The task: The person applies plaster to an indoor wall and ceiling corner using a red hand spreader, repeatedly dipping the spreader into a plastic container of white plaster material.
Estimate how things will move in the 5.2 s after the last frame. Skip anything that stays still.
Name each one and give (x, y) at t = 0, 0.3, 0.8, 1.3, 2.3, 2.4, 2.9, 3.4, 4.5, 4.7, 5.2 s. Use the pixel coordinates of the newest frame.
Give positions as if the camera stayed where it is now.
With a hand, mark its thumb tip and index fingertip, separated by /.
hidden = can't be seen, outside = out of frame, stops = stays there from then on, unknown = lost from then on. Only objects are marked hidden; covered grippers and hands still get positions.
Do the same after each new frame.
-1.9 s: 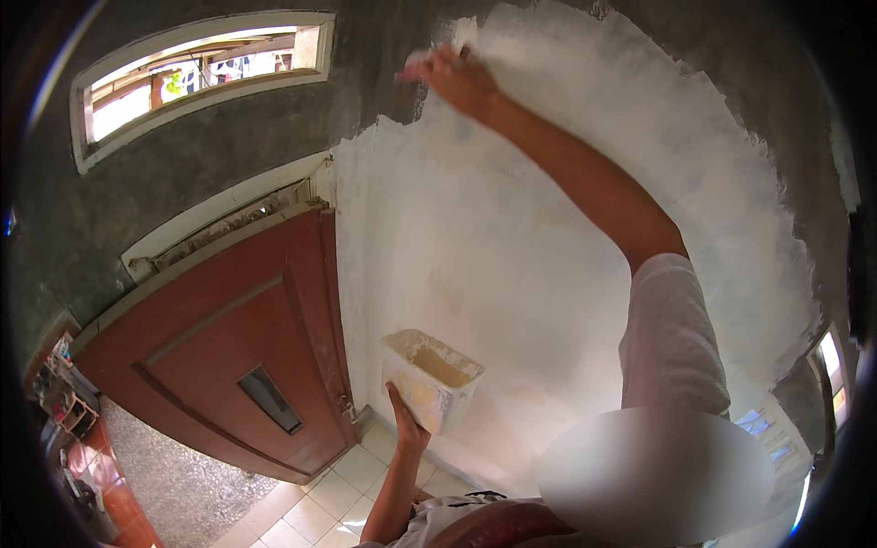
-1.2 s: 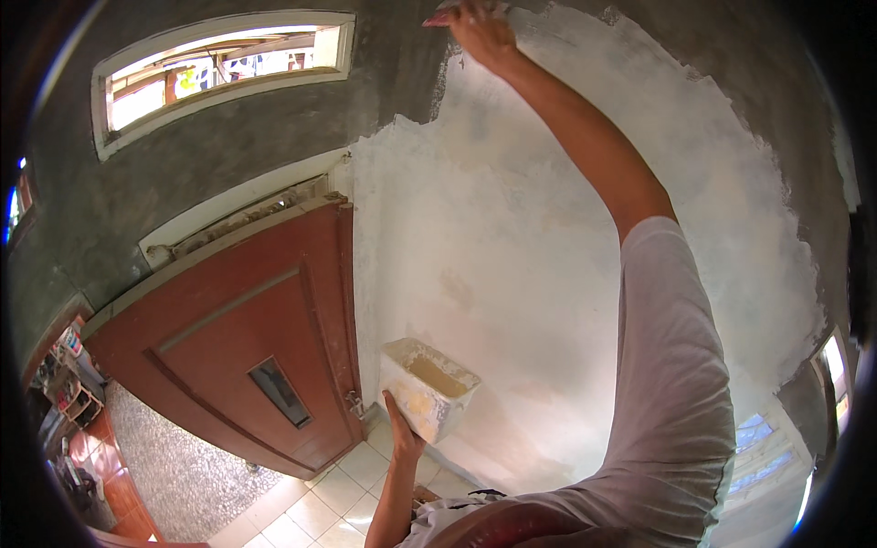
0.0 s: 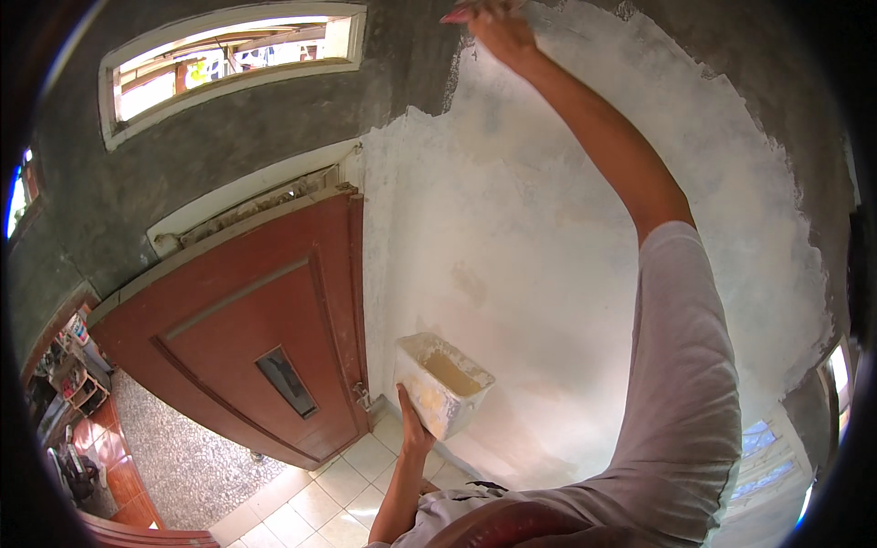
red plaster spreader: (476, 10) (473, 150) (486, 92) (502, 27) (452, 64) (489, 6) (457, 82) (462, 181) (511, 339) (515, 379) (496, 404)
white plastic plaster container: (443, 382) (447, 380) (452, 377) (454, 377) (444, 376) (450, 374) (454, 370) (460, 370) (442, 396) (458, 405) (466, 418)
left hand: (398, 388)/(428, 375) (404, 384)/(432, 373) (411, 380)/(440, 368) (411, 379)/(442, 368) (401, 381)/(431, 368) (405, 378)/(435, 366) (411, 371)/(439, 358) (416, 369)/(445, 358) (397, 382)/(424, 368) (419, 391)/(441, 376) (420, 404)/(452, 390)
right hand: (472, 31)/(468, 20) (477, 159)/(467, 144) (498, 98)/(483, 90) (512, 41)/(493, 31) (483, 78)/(448, 75) (508, 24)/(470, 19) (482, 91)/(451, 92) (473, 174)/(453, 167) (530, 344)/(532, 337) (531, 385)/(539, 382) (507, 426)/(507, 404)

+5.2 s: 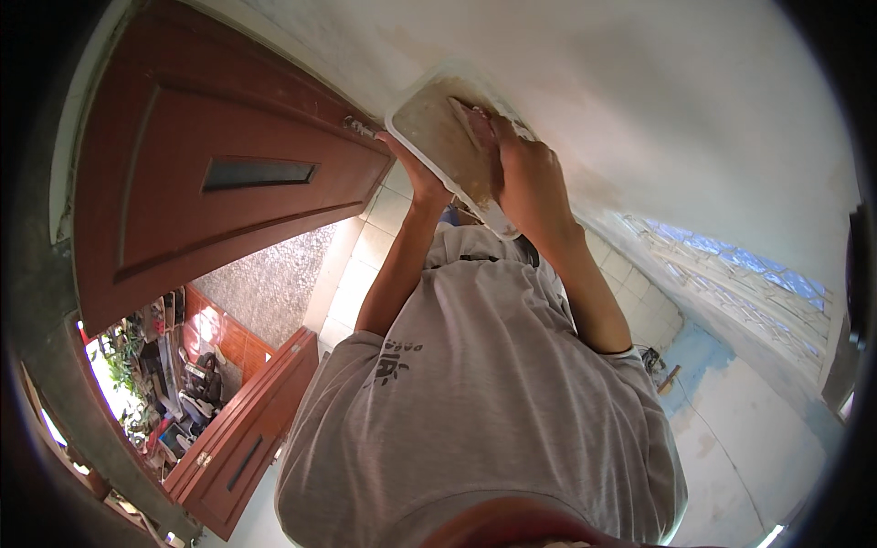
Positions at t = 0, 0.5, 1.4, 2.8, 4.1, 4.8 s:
red plaster spreader: (474, 126) (467, 119) (485, 120) (486, 155) (466, 155) (501, 126)
white plastic plaster container: (452, 141) (473, 150) (482, 146) (488, 159) (459, 161) (439, 156)
left hand: (381, 139)/(426, 106) (391, 144)/(443, 115) (404, 143)/(440, 108) (412, 149)/(450, 116) (392, 153)/(436, 121) (377, 150)/(399, 119)
right hand: (495, 159)/(491, 126) (490, 168)/(476, 136) (501, 158)/(496, 144) (498, 170)/(487, 156) (487, 177)/(490, 175) (529, 132)/(531, 119)

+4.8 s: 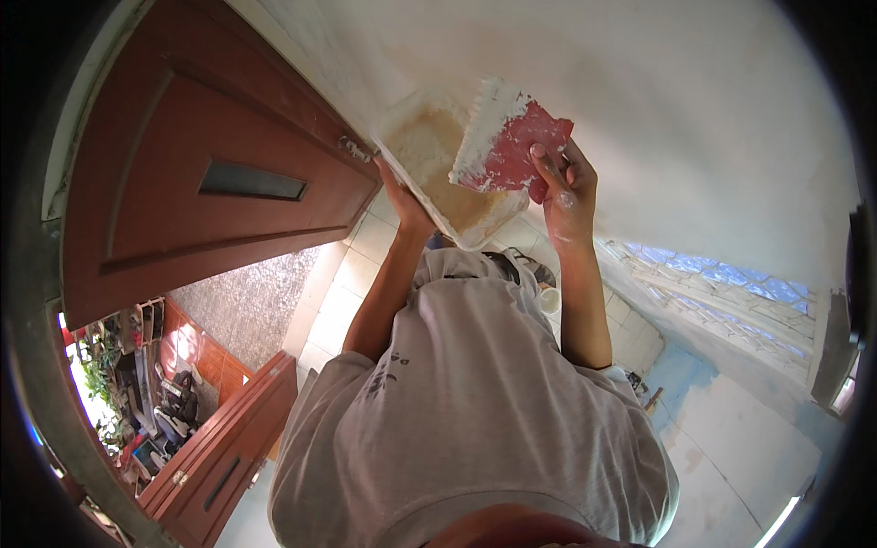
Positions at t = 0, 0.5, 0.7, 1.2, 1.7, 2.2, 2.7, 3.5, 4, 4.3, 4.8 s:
red plaster spreader: (507, 141) (521, 126) (503, 98) outside hidden hidden outside hidden outside hidden outside
white plastic plaster container: (441, 171) (437, 148) (416, 139) (401, 127) (396, 117) (366, 136) (360, 123) (340, 131) (347, 117) (342, 123) (366, 129)
left hand: (382, 161)/(404, 134) (383, 152)/(422, 130) (368, 148)/(409, 120) (345, 149)/(386, 112) (341, 142)/(381, 103) (322, 159)/(348, 121) (326, 154)/(344, 118) (306, 159)/(323, 122) (312, 147)/(332, 106) (301, 151)/(321, 110) (329, 152)/(352, 117)
right hand: (533, 147)/(534, 135) (556, 136)/(548, 114) (540, 99)/(527, 79) outside unknown

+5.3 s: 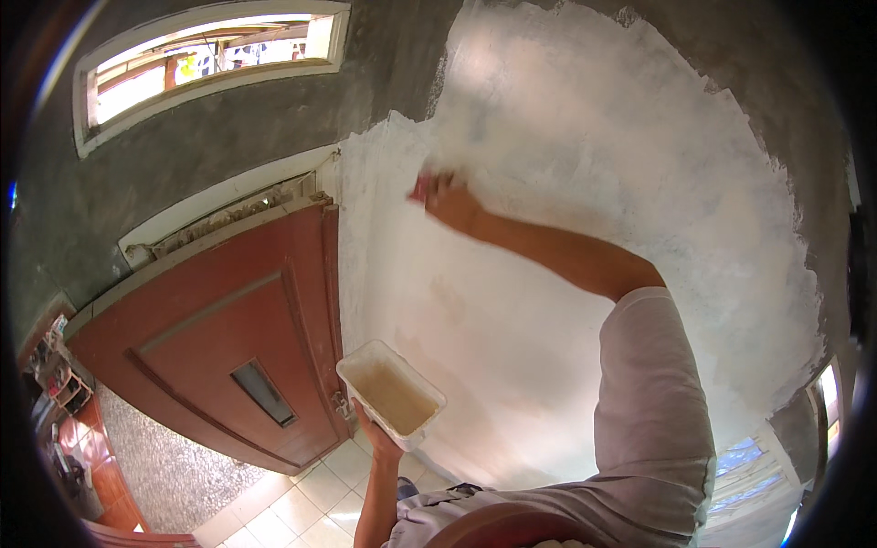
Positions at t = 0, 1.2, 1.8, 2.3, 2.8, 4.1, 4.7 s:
red plaster spreader: (429, 186) (445, 55) (454, 59) (435, 262) (428, 363) (390, 438) (400, 429)
white plastic plaster container: (391, 393) (372, 406) (379, 405) (399, 403) (370, 414) (387, 443) (379, 446)
left hand: (360, 400)/(382, 378) (340, 415)/(359, 391) (344, 411)/(367, 393) (353, 411)/(376, 390) (321, 423)/(344, 401) (343, 443)/(364, 433) (366, 438)/(370, 427)
right hand: (440, 190)/(435, 173) (456, 71)/(456, 56) (471, 85)/(458, 64) (429, 266)/(429, 253) (446, 362)/(444, 352) (396, 453)/(395, 421) (417, 441)/(411, 422)

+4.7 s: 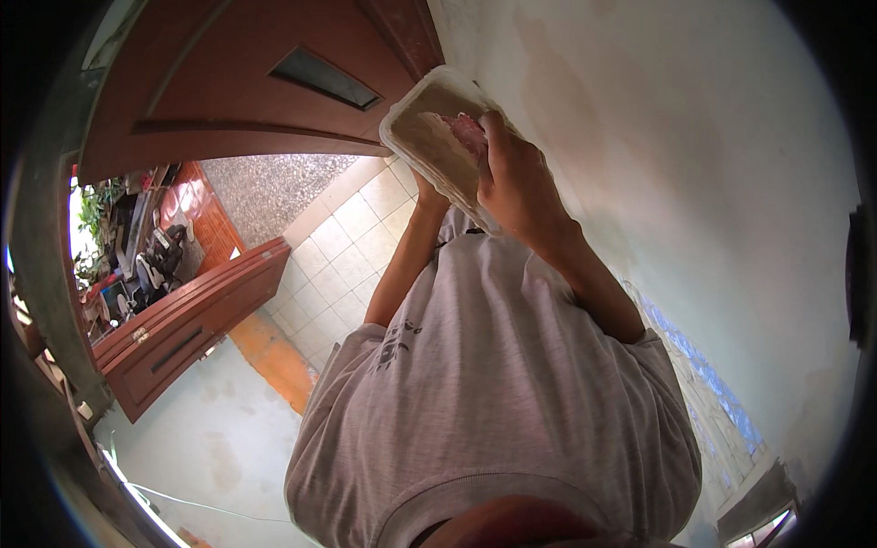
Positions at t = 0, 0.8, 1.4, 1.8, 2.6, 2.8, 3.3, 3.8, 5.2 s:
red plaster spreader: (462, 134) (479, 131) (542, 115) (597, 87) (568, 72) outside hidden hidden hidden
white plastic plaster container: (449, 145) (451, 142) (466, 127) (463, 126) (456, 131) (451, 125) (434, 137) (409, 141) (440, 122)
left hand: (434, 134)/(444, 120) (393, 138)/(434, 109) (410, 121)/(443, 101) (414, 128)/(445, 105) (406, 133)/(436, 110) (404, 130)/(433, 108) (390, 149)/(414, 119) (370, 157)/(395, 125) (386, 129)/(415, 102)
right hand: (482, 157)/(481, 127) (507, 138)/(507, 114) (580, 109)/(560, 92) (599, 94)/(566, 68) (598, 77)/(571, 39) outside unknown

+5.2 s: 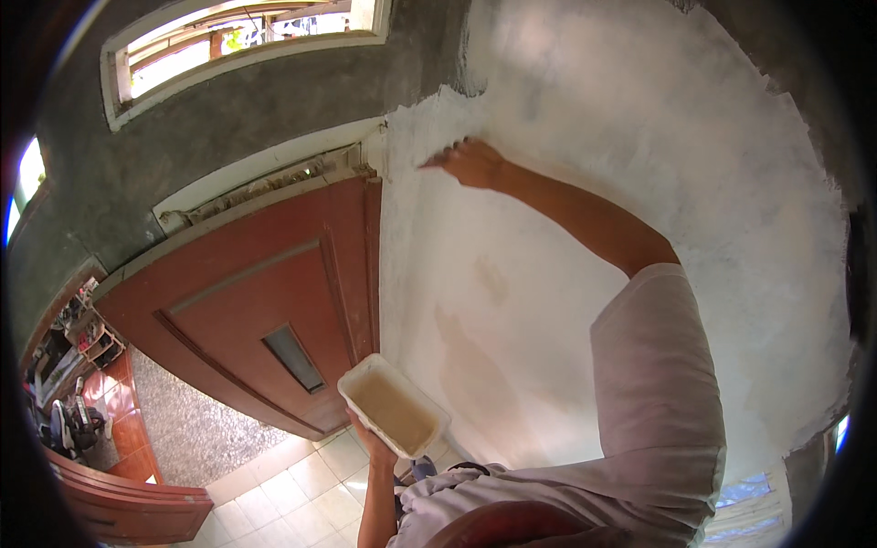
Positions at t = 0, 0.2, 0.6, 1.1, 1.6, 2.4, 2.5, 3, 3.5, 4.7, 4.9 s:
red plaster spreader: (437, 159) outside (447, 166) (461, 4) (430, 84) (438, 115) (451, 29) (461, 189) outside (437, 218) (456, 99)
white plastic plaster container: (392, 407) (386, 410) (390, 408) (383, 412) (381, 413) (378, 415) (373, 418) (384, 411) (382, 418) stops
right hand: (454, 164)/(431, 159) (488, 2)/outside (446, 175)/(449, 159) (468, 2)/outside (459, 88)/(419, 82) (472, 108)/(431, 120) (481, 29)/(447, 32) (462, 205)/(463, 190) outside (458, 218)/(442, 216) (473, 100)/(449, 100)

